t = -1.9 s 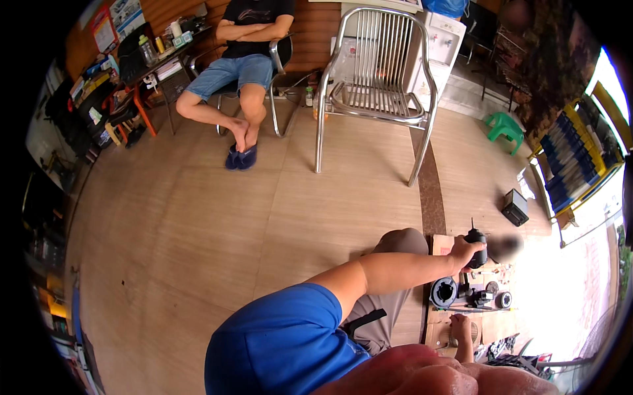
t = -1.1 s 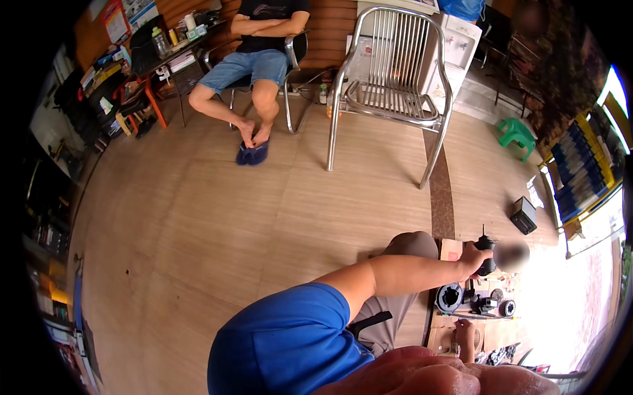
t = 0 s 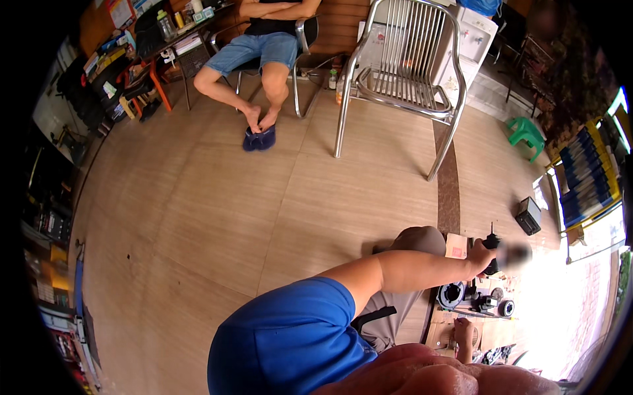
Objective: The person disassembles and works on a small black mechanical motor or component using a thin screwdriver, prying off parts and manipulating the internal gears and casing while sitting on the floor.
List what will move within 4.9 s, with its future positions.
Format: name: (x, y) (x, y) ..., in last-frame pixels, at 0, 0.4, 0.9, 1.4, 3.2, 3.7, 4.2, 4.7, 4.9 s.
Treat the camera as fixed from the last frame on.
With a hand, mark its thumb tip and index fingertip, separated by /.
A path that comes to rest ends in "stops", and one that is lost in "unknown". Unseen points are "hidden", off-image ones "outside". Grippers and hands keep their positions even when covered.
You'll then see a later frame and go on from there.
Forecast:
black cylindrical motor with shaft: (492, 254) (491, 254) (493, 256) (490, 260) (489, 264) (499, 279) (495, 264) (485, 258) (486, 258)
left hand: (500, 250)/(488, 245) (501, 251)/(489, 246) (504, 253)/(492, 247) (499, 256)/(493, 257) (499, 261)/(493, 260) (508, 277)/(496, 269) (506, 264)/(492, 255) (496, 257)/(490, 256) (504, 263)/(499, 262)
right hand: (455, 320)/(455, 320) (455, 320)/(454, 318) (496, 315)/(494, 313) (530, 304)/(534, 294) (594, 306)/(600, 308) unknown

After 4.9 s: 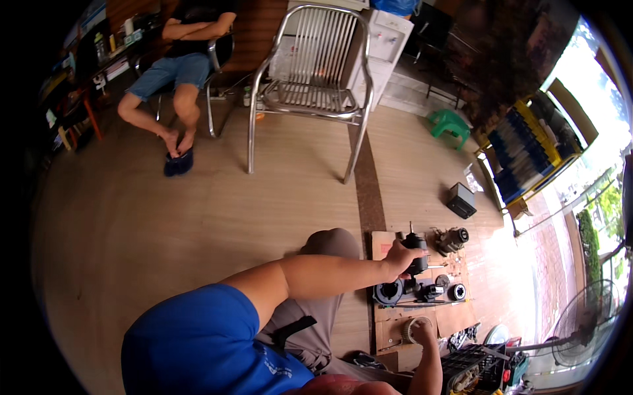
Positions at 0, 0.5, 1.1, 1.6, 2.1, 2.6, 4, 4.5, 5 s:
black cylindrical motor with shaft: (415, 253) (427, 261) (417, 252) (430, 258) (414, 254) (435, 265) (431, 262) (437, 257) (426, 252)
left hand: (437, 255)/(432, 255) (431, 256)/(425, 255) (433, 251)/(427, 252) (437, 252)/(426, 251) (426, 250)/(421, 252) (439, 257)/(431, 255) (441, 257)/(432, 256) (441, 251)/(437, 253) (433, 232)/(432, 239)
right hand: (420, 334)/(421, 329) (409, 335)/(411, 329) (412, 339)/(412, 332) (415, 332)/(416, 327) (401, 327)/(398, 323) (417, 332)/(414, 325) (427, 324)/(431, 321) (425, 329)/(427, 328) (421, 347)/(421, 350)

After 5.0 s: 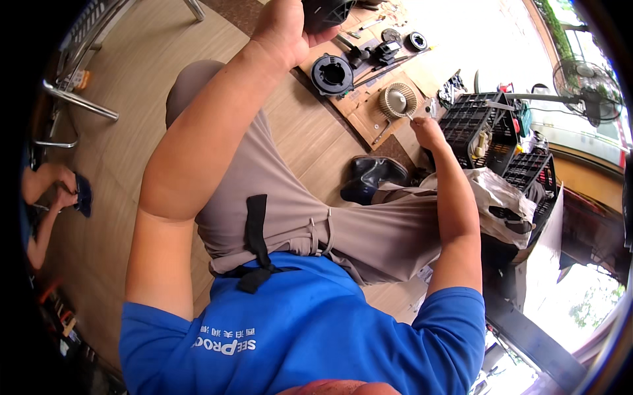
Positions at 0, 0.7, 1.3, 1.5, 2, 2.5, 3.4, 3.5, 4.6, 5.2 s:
black cylindrical motor with shaft: (326, 10) (341, 8) (337, 5) (332, 5) (318, 14) (329, 15) (332, 10) (329, 12) (337, 20) (345, 27)
red-handled thin screwdriver: (351, 88) hidden hidden hidden hidden hidden (464, 113) (444, 117) (443, 115) (412, 144)
thin metal bolt: (409, 118) hidden hidden hidden hidden hidden (466, 46) (444, 52) hidden hidden
left hand: outside outside/(335, 5) outside/(324, 7) outside/(327, 6) outside/(317, 8) (340, 1)/(321, 8) outside/(333, 4) outside/(332, 5) (332, 0)/(346, 16) (352, 12)/(349, 14)
right hand: (410, 123)/(413, 127) (428, 130)/(427, 130) (412, 125)/(413, 131) (400, 127)/(400, 128) (370, 97)/(367, 95) (363, 93)/(363, 93) (480, 55)/(472, 50) (444, 57)/(435, 57) (372, 65)/(362, 45) (374, 71)/(364, 52)

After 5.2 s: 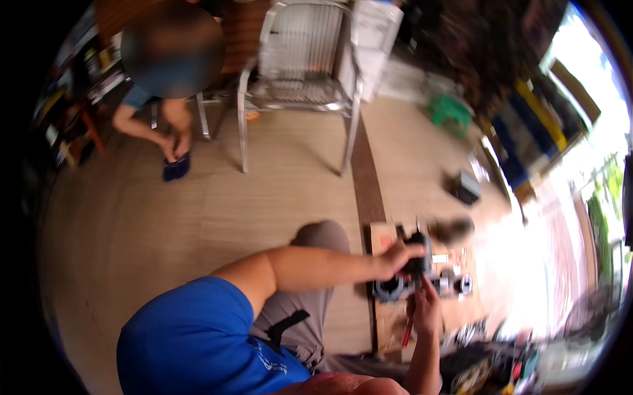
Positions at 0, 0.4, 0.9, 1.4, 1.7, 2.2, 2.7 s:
red-handled thin screwdriver: (409, 326) (412, 312) (410, 317) (400, 315) (396, 318) (389, 323) (391, 318)
left hand: (426, 247)/(425, 246) (426, 247)/(422, 241) (426, 251)/(414, 243) (422, 252)/(415, 245) (419, 256)/(413, 248) (425, 268)/(414, 252) (429, 262)/(415, 244)
right hand: (418, 289)/(420, 275) (415, 283)/(418, 269) (412, 284)/(413, 273) (406, 281)/(402, 278) (402, 284)/(398, 280) (406, 292)/(401, 293) (408, 286)/(402, 289)

